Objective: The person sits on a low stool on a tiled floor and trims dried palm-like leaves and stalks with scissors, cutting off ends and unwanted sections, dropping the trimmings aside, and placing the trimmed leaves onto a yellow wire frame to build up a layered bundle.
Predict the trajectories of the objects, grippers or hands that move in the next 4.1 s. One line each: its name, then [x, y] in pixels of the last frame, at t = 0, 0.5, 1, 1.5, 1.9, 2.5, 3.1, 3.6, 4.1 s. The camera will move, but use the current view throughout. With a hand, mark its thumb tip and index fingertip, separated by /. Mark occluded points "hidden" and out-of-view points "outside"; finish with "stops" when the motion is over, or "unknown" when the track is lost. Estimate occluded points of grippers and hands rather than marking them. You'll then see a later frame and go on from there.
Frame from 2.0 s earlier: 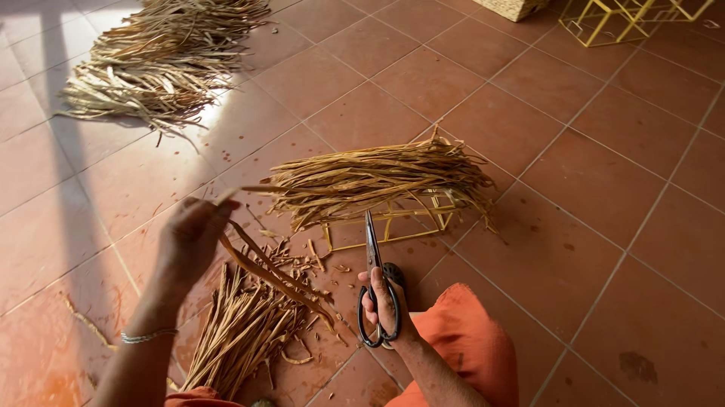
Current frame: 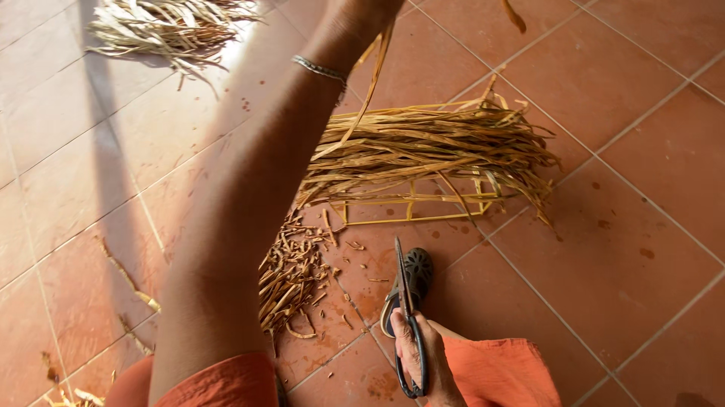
black-handled metal scissors: [408, 319] [408, 327] [411, 323] [381, 316] [358, 310] [338, 292] [340, 299] [343, 295] [331, 305]
pair of long dried stalks: hidden hidden hidden hidden [241, 321] [196, 374] [199, 381] stops
right hand: [398, 314]/[396, 333] [396, 323]/[393, 329] [396, 333]/[398, 321] [368, 329]/[371, 315] [346, 321]/[349, 310] [338, 297]/[327, 281] [335, 309]/[330, 294] [337, 309]/[331, 292] [324, 316]/[324, 299]

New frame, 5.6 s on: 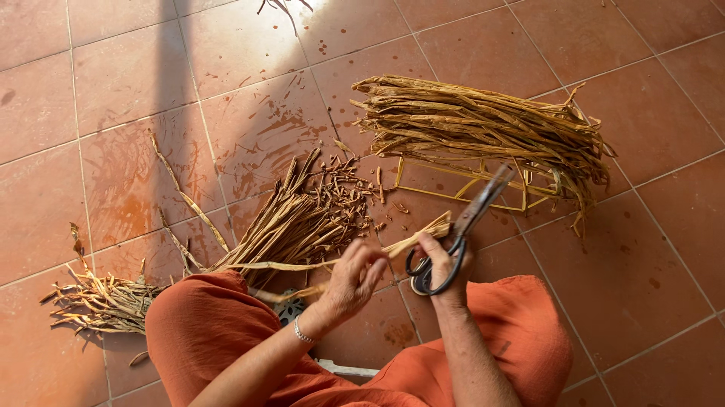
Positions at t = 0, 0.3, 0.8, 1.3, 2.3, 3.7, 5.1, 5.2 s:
black-handled metal scissors: [458, 233] [482, 232] [452, 238] [427, 255] [403, 248] [416, 256] [437, 263] [440, 263]
pair of long dried stalks: [328, 266] [347, 241] [329, 226] [297, 226] [301, 269] [296, 267] [465, 122] [478, 111]
left hand: [384, 264]/[384, 259] [354, 253]/[377, 261] [249, 175]/[259, 172] [206, 148]/[215, 144] [355, 226]/[354, 223] [322, 213]/[328, 207] unknown
right hand: [425, 235]/[431, 230] [445, 231]/[446, 227] [428, 258]/[430, 251] [422, 283]/[423, 264] [394, 256]/[399, 244] [424, 248]/[398, 259] [447, 251]/[423, 258] [447, 253]/[424, 259]

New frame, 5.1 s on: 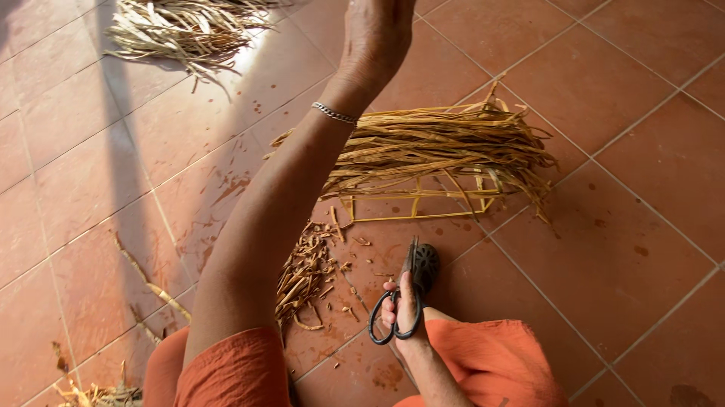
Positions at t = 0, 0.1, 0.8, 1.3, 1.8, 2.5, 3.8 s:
black-handled metal scissors: [402, 291] [404, 290] [409, 297] [407, 305] [412, 311] [403, 299] [340, 258]
pair of long dried stalks: [368, 150] [378, 135] hidden hidden hidden hidden hidden
right hand: [408, 276]/[388, 289] [408, 277]/[388, 289] [413, 283]/[391, 295] [410, 294]/[388, 306] [414, 301]/[394, 316] [407, 288]/[387, 301] [316, 272]/[325, 259]

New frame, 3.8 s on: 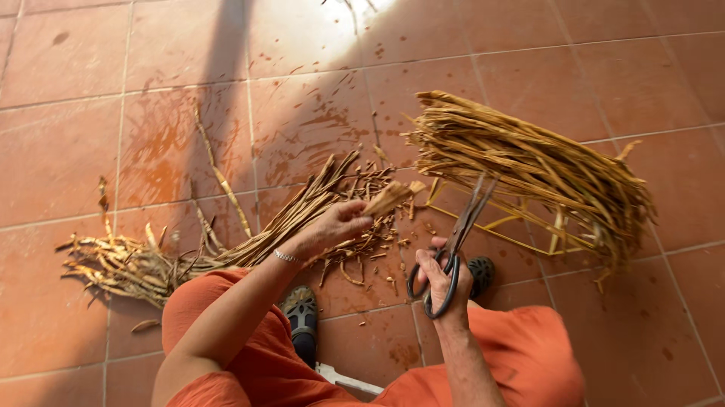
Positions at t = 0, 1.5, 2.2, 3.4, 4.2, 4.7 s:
black-handled metal scissors: [451, 251] [446, 255] [442, 257] [464, 252] [435, 254] [430, 256]
small bunch of dried stalks: [317, 234] [400, 230] [398, 231] [409, 237] [392, 222] [392, 224]
left hand: [370, 220]/[375, 215] [419, 233]/[416, 236] [414, 231]/[414, 235] [417, 245]/[424, 242] [408, 229]/[410, 225] [408, 229]/[409, 225]
right hand: [423, 252]/[431, 244] [445, 260]/[431, 243] [443, 264]/[427, 249] [432, 254]/[449, 244] [434, 258]/[422, 247] [430, 259]/[415, 251]

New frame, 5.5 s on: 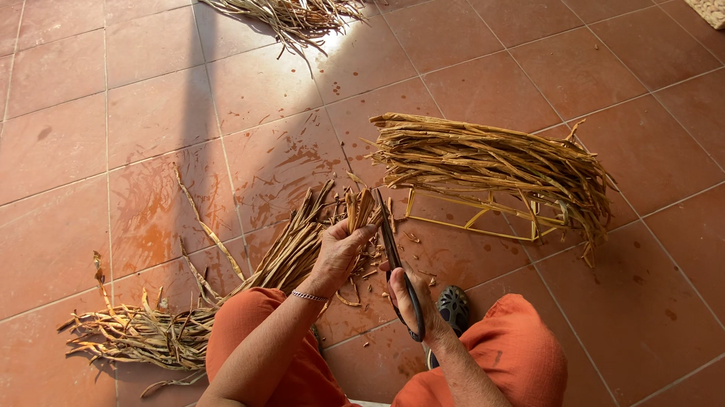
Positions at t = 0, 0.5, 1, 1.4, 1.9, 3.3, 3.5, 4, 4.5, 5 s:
black-handled metal scissors: [397, 266] [395, 265] [395, 263] [396, 264] [389, 267] [392, 265] [393, 263] [416, 251] [435, 247] [451, 246]
small bunch of dried stalks: [352, 232] [354, 233] [357, 237] [356, 236] [340, 228] [353, 237] [356, 239] [361, 246] [377, 254] [387, 259]
left hand: [369, 227]/[373, 222] [371, 232]/[375, 229] [373, 235]/[377, 236] [372, 236]/[375, 234] [355, 220]/[357, 217] [372, 234]/[372, 235] [371, 237]/[373, 237] [380, 244]/[383, 246] [387, 256]/[381, 249] [400, 265]/[399, 245]
right hand: [399, 267]/[382, 268] [398, 267]/[384, 273] [399, 265]/[383, 265] [398, 266]/[382, 264] [391, 272]/[381, 258] [391, 267]/[383, 265] [395, 267]/[385, 256] [403, 256]/[402, 250] [395, 257]/[419, 244] [413, 254]/[431, 241]

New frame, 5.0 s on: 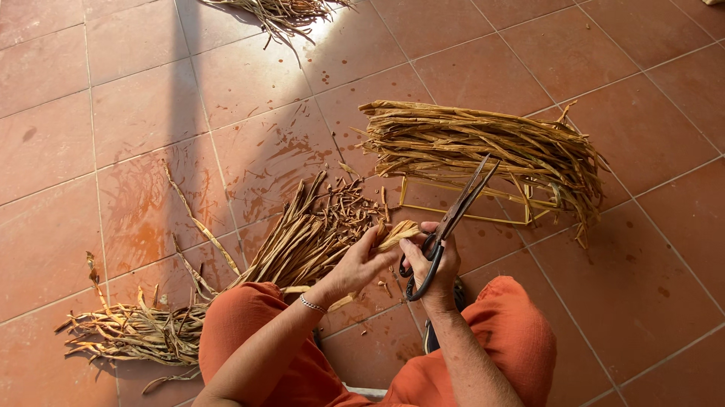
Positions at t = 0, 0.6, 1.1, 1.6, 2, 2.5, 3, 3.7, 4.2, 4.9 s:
black-handled metal scissors: [443, 231] [443, 230] [443, 231] [447, 233] [398, 247] [393, 252] [393, 252] [394, 251] [429, 230] [437, 235]
small bunch of dried stalks: [379, 246] [370, 241] [373, 242] [379, 242] [349, 221] [349, 222] [351, 222] [352, 223] [369, 240] [379, 247]
left hand: [393, 252]/[392, 233] [380, 235]/[382, 233] [388, 243]/[394, 240] [392, 244]/[399, 238] [364, 208]/[370, 209] [367, 209]/[372, 216] [370, 215]/[375, 221] [370, 217]/[372, 223] [388, 240]/[393, 240] [387, 240]/[389, 237]
right hand: [406, 241]/[423, 227] [402, 242]/[422, 229] [404, 245]/[422, 228] [410, 245]/[426, 229] [391, 253]/[388, 245] [388, 258]/[381, 253] [391, 257]/[384, 253] [399, 256]/[380, 248] [434, 229]/[405, 238] [402, 247]/[417, 229]

